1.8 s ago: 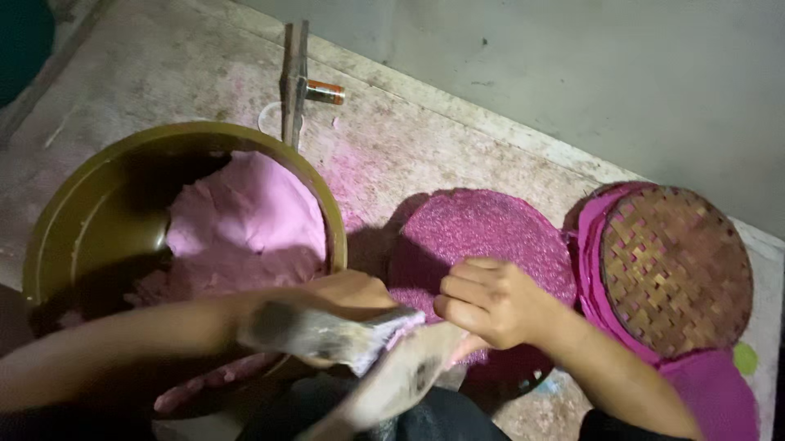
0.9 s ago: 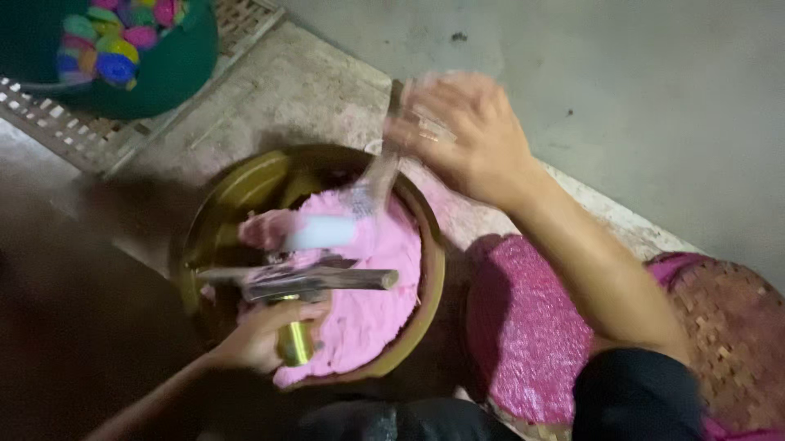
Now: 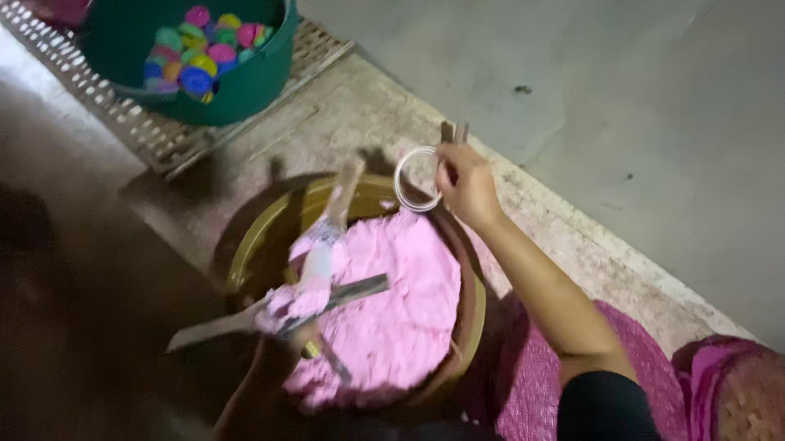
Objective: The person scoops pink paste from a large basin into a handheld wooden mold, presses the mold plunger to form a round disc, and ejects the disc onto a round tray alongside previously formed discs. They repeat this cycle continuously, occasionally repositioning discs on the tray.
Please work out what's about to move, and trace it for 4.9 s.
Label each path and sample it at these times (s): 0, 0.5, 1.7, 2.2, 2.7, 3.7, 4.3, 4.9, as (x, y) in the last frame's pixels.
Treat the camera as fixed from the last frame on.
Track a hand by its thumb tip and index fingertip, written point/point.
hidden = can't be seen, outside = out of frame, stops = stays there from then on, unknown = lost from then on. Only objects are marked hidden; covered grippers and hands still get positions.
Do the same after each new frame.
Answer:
wooden mold with brass cylinder: (285, 316) (309, 338) (275, 377) (186, 348) (196, 338) (218, 333) (215, 328) (313, 372)
wooden plunger with white piston: (321, 245) (382, 267) (321, 301) (210, 264) (184, 252) (219, 255) (220, 255) (368, 326)
white plastic ring: (420, 179) (476, 283) hidden hidden (183, 288) (205, 276) (201, 273) (305, 279)
flat metal knife: (334, 361) (334, 361) (334, 361) (334, 361) (318, 348) (326, 297) (345, 407) (370, 365)
left hand: (321, 321)/(327, 316) (346, 361)/(352, 360) (311, 393)/(313, 379) (234, 350)/(230, 343) (242, 322)/(238, 310) (262, 317)/(254, 303) (263, 318)/(250, 306) (329, 363)/(329, 339)
right hand: (434, 166)/(431, 148) (448, 292)/(451, 254) (390, 384)/(399, 357) (362, 339)/(348, 316) (231, 412)/(227, 358) (336, 323)/(340, 309) outside/(304, 405) (387, 421)/(366, 386)

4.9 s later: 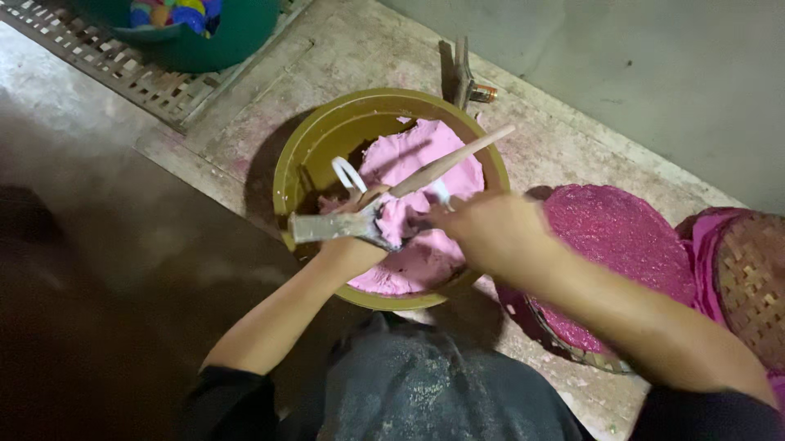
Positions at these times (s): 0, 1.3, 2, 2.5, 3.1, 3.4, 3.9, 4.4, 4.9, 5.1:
wooden mold with brass cylinder: (383, 224) (346, 164) (369, 197) (376, 203) (364, 203) (336, 190) (355, 174) (313, 160) (493, 285) (520, 271)
wooden plunger with white piston: (423, 179) (350, 102) (406, 137) (419, 154) (417, 154) (362, 127) (357, 96) (353, 79) (582, 246) (613, 260)
white plastic ring: (348, 174) (280, 138) (318, 142) (347, 160) (341, 156) (291, 154) (286, 152) (356, 173) (538, 274) (605, 311)
flat metal knife: (423, 223) (391, 216) (432, 196) (415, 188) (394, 179) (381, 173) (401, 191) (356, 256) stops
left hand: (395, 213)/(391, 197) (365, 162)/(345, 136) (387, 175)/(361, 145) (386, 210)/(383, 187) (380, 218)/(376, 180) (368, 187)/(361, 173) (362, 170)/(351, 129) (345, 171)/(357, 161) (496, 304)/(492, 310) (532, 299)/(547, 298)
right hand: (457, 230)/(433, 214) (418, 241)/(405, 209) (456, 194)/(444, 195) (418, 200)/(421, 191) (410, 216)/(405, 203) (432, 202)/(423, 182) (416, 208)/(406, 177) (412, 193)/(409, 149) (559, 294)/(553, 287) (617, 304)/(621, 297)

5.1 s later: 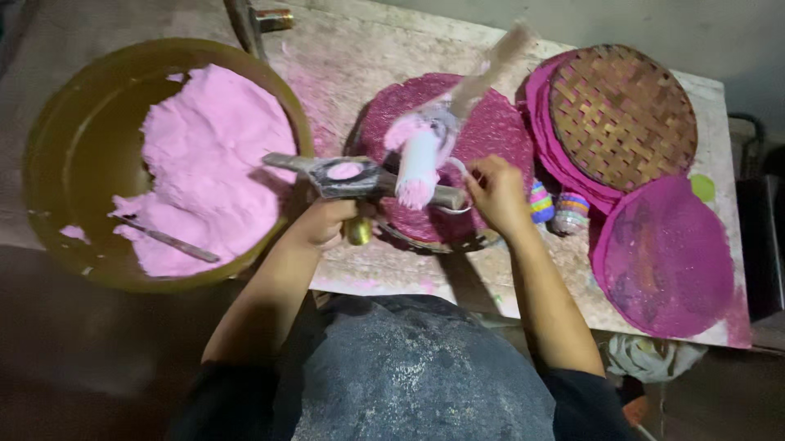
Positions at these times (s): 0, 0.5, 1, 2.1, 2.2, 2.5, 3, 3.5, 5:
wooden mold with brass cylinder: (350, 181) (470, 224) (450, 224) (434, 184) (433, 187) (449, 183) (430, 185) (447, 175) (575, 187)
wooden plunger with white piston: (429, 132) (555, 182) (509, 227) (461, 165) (459, 166) (477, 162) (456, 166) (469, 156) (623, 190)
white plastic ring: (451, 186) (436, 192) stops
left hand: (370, 203)/(388, 197) (495, 256)/(508, 227) (474, 248)/(484, 220) (354, 105)/(368, 114) (353, 107)/(368, 116) (379, 105)/(391, 113) (362, 103)/(376, 114) (374, 92)/(388, 101) (413, 220)/(405, 188)
right hand: (460, 175)/(461, 167) (610, 166)/(602, 108) (504, 236)/(519, 214) (491, 186)/(500, 225) (488, 188)/(503, 230) (501, 183)/(511, 209) (479, 189)/(495, 224) (488, 180)/(500, 207) (622, 228)/(563, 215)

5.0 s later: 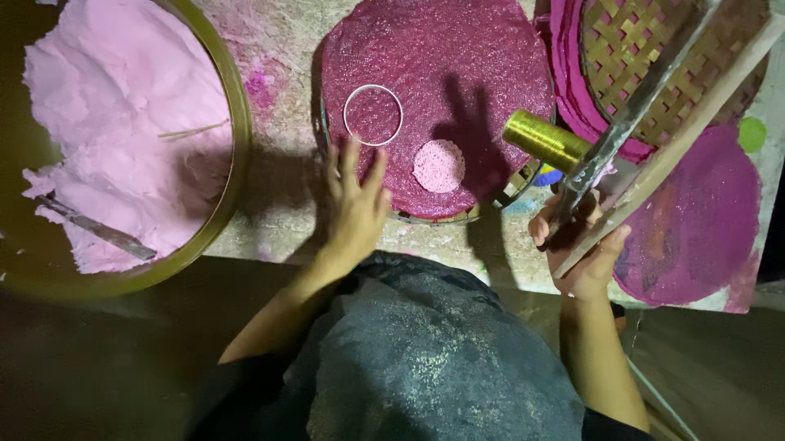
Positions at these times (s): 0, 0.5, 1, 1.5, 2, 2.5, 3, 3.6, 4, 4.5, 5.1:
wooden mold with brass cylinder: (586, 165) (601, 187) (579, 167) (420, 168) (376, 138) (389, 120) (427, 115) (498, 142) (532, 162) (333, 267) (125, 272)
wooden plunger with white piston: (650, 178) (663, 201) (626, 183) (459, 139) (398, 110) (411, 95) (455, 92) (535, 132) (566, 155) (407, 267) (199, 330)
white plastic ring: (373, 115) (373, 115) (378, 128) (388, 139) (388, 139) (388, 139) (388, 139) (392, 139) (393, 140) (386, 123) (386, 123)
left hand: (386, 188)/(375, 149) (424, 212)/(408, 168) (378, 161)/(378, 155) (292, 56)/(368, 33) (237, 40)/(282, 61) (259, 15)/(299, 45) (314, 25)/(348, 40) (380, 172)/(393, 164) (386, 159)/(389, 154) (403, 279)/(436, 247) (124, 249)/(150, 240)
right hand: (637, 231)/(566, 198) (641, 255)/(576, 218) (625, 232)/(547, 213) (506, 169)/(487, 208) (431, 126)/(451, 147) (443, 113)/(457, 113) (494, 115)/(516, 124) (563, 183)/(523, 180) (585, 208)/(543, 211) (459, 306)/(486, 240) (217, 320)/(243, 267)

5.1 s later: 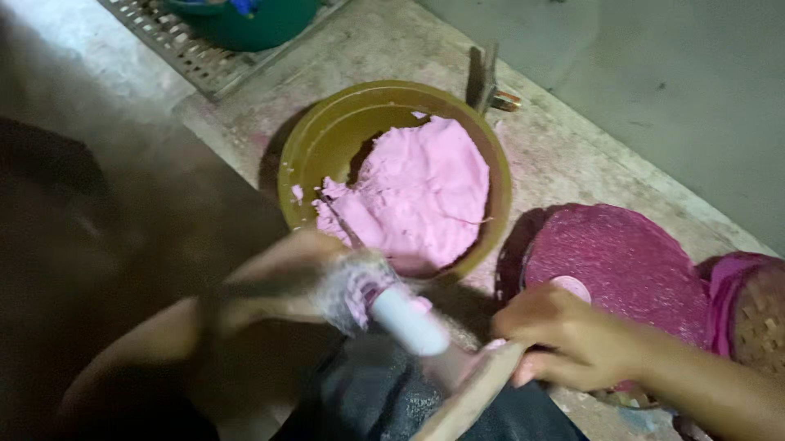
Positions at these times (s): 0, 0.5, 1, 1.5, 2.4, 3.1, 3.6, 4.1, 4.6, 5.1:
wooden mold with brass cylinder: (353, 294) (288, 178) (284, 185) (297, 172) (342, 175) (355, 164) (372, 212) (370, 206) (356, 196) (335, 169)
wooden plunger with white piston: (466, 380) (327, 120) (290, 127) (309, 115) (374, 122) (365, 101) (421, 183) (425, 166) (402, 145) (352, 104)
flat metal knife: (343, 227) (343, 227) (349, 177) (392, 249) (393, 168) (391, 209) (390, 206) (390, 202) (377, 199) (366, 197)
left hand: (373, 281)/(377, 283) (322, 189)/(332, 188) (311, 170)/(311, 175) (325, 167)/(309, 152) (371, 190)/(362, 170) (367, 167)/(352, 116) (378, 214)/(387, 195) (382, 220)/(379, 204) (360, 209)/(356, 153) (341, 167)/(317, 124)
right hand: (513, 384)/(516, 354) (416, 182)/(398, 159) (377, 184)/(381, 188) (408, 253)/(409, 253) (466, 216)/(455, 192) (410, 235)/(402, 204) (410, 230)/(404, 211) (431, 219)/(417, 199) (406, 215)/(407, 203) (389, 231)/(377, 192)

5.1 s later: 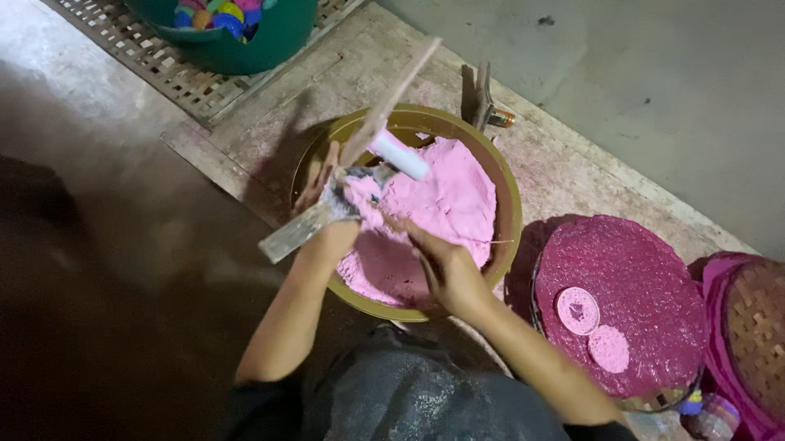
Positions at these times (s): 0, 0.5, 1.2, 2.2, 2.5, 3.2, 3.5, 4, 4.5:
wooden mold with brass cylinder: (356, 196) (322, 167) (510, 344) (632, 348) (604, 326) (606, 325) (651, 331) (710, 378) (747, 393)
wooden plunger with white piston: (370, 132) (330, 110) (716, 397) (687, 348) (644, 330) (657, 338) (709, 364) outside outside
white plastic ring: (578, 310) (578, 310) (578, 310) (578, 310) (578, 310) (564, 326) (563, 325) (569, 326) (575, 268)
flat metal knife: (392, 223) (374, 238) hidden (326, 259) stops
left hand: (361, 193)/(338, 153) (348, 173)/(296, 114) (531, 372)/(539, 337) (599, 235)/(639, 247) (573, 224)/(588, 237) (550, 308)/(553, 281) (538, 345)/(548, 309) (555, 355)/(576, 290) (547, 273)/(524, 226)
right hand: (413, 253)/(402, 217) (398, 263)/(386, 231) (697, 429)/(751, 358) (712, 388)/(651, 408) (663, 364)/(634, 395) (695, 376)/(633, 377) (738, 412)/(664, 365) outside/(691, 407) outside/(709, 412)

